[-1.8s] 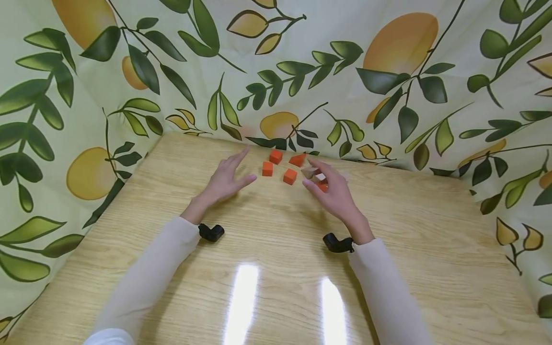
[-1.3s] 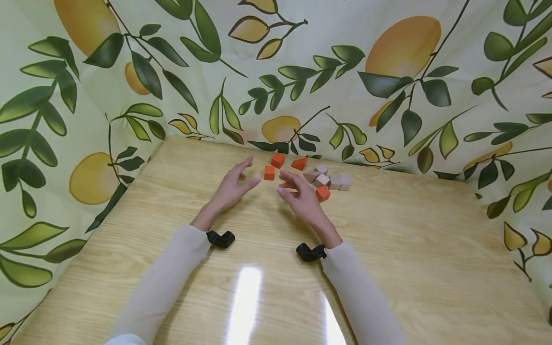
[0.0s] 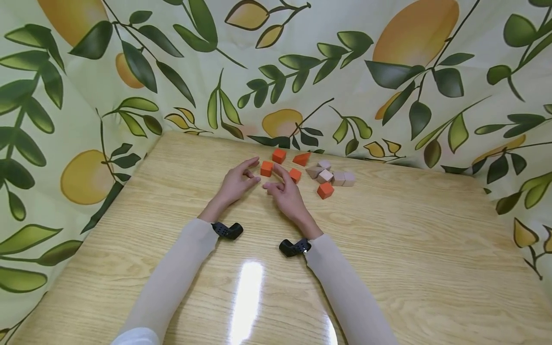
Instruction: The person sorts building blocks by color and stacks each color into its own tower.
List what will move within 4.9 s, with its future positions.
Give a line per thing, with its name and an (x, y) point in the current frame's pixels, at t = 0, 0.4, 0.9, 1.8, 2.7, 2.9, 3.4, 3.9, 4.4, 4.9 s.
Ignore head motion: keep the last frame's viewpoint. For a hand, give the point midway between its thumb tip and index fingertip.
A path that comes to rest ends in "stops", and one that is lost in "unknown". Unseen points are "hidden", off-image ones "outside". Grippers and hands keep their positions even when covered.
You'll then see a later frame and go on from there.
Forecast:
orange cube block: (267, 169) (266, 168) (265, 170) (262, 177) (246, 199) stops
left hand: (260, 167) (263, 166) (265, 168) (261, 177) (245, 200) stops
right hand: (272, 174) (272, 172) (272, 173) (267, 178) (251, 202) (252, 203) (252, 204) (252, 205) (270, 187) (296, 176)

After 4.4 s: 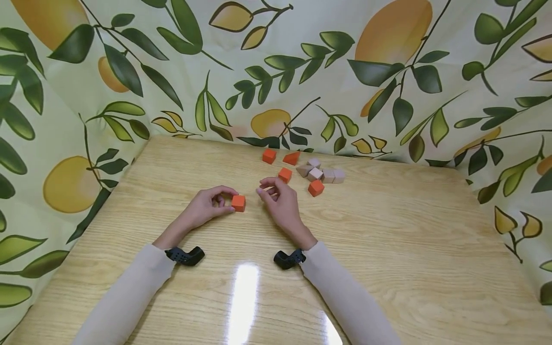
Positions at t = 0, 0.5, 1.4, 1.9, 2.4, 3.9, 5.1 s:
orange cube block: (285, 175) (285, 175) (284, 175) (283, 174) (282, 175) (261, 189) (250, 204)
right hand: (261, 187) (286, 175) (291, 175) (289, 175) (286, 176) (265, 190) (253, 206)

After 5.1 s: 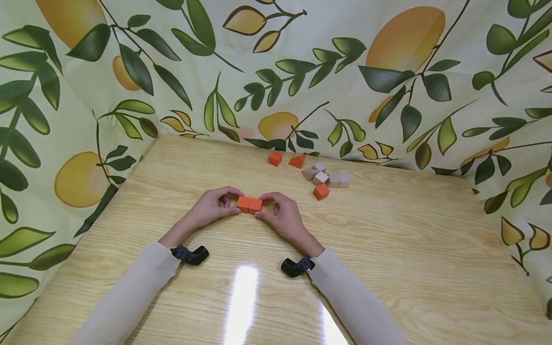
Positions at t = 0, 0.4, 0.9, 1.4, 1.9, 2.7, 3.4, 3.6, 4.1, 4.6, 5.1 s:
orange cube block: (321, 192) (321, 192) (321, 192) (321, 192) (321, 192) (322, 192) (321, 191) (321, 191) (319, 191) (313, 190) (299, 189)
right hand: (259, 208) (259, 208) (259, 208) (259, 207) (285, 190) (330, 190) (326, 193) (325, 194) (324, 195) (318, 192) (303, 192)

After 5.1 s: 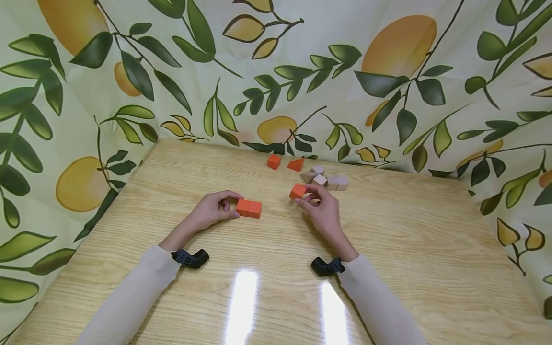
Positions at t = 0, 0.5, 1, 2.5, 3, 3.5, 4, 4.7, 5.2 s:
orange cube block: (298, 192) (276, 193) (253, 195) (243, 200) stops
right hand: (301, 194) (280, 196) (256, 199) (248, 202) (247, 202) (247, 202) (248, 201) (285, 177) (282, 169)

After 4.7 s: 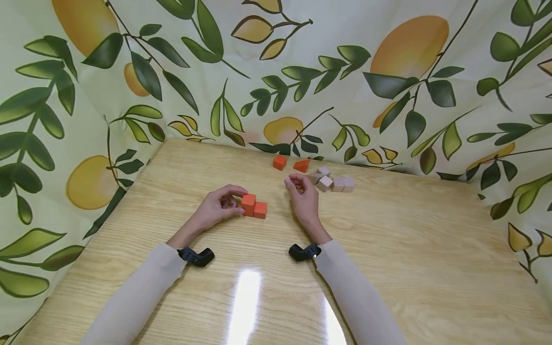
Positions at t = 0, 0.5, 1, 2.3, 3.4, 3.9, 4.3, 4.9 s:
orange cube block: (279, 162) (279, 162) (279, 162) (280, 164) (275, 176) (272, 189) (269, 198) (264, 201)
right hand: (291, 178) (288, 169) (287, 164) (283, 163) (281, 173) (277, 185) (272, 195) (268, 196)

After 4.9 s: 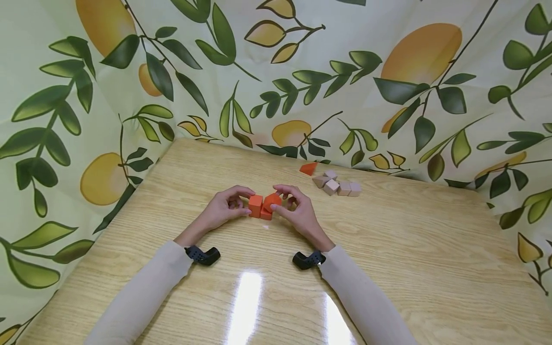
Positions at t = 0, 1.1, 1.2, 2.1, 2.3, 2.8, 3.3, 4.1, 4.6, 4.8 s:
right hand: (275, 198) (274, 202) (273, 202) (273, 204) (273, 203) (273, 204) (272, 203) (300, 180) (310, 173) (311, 169)

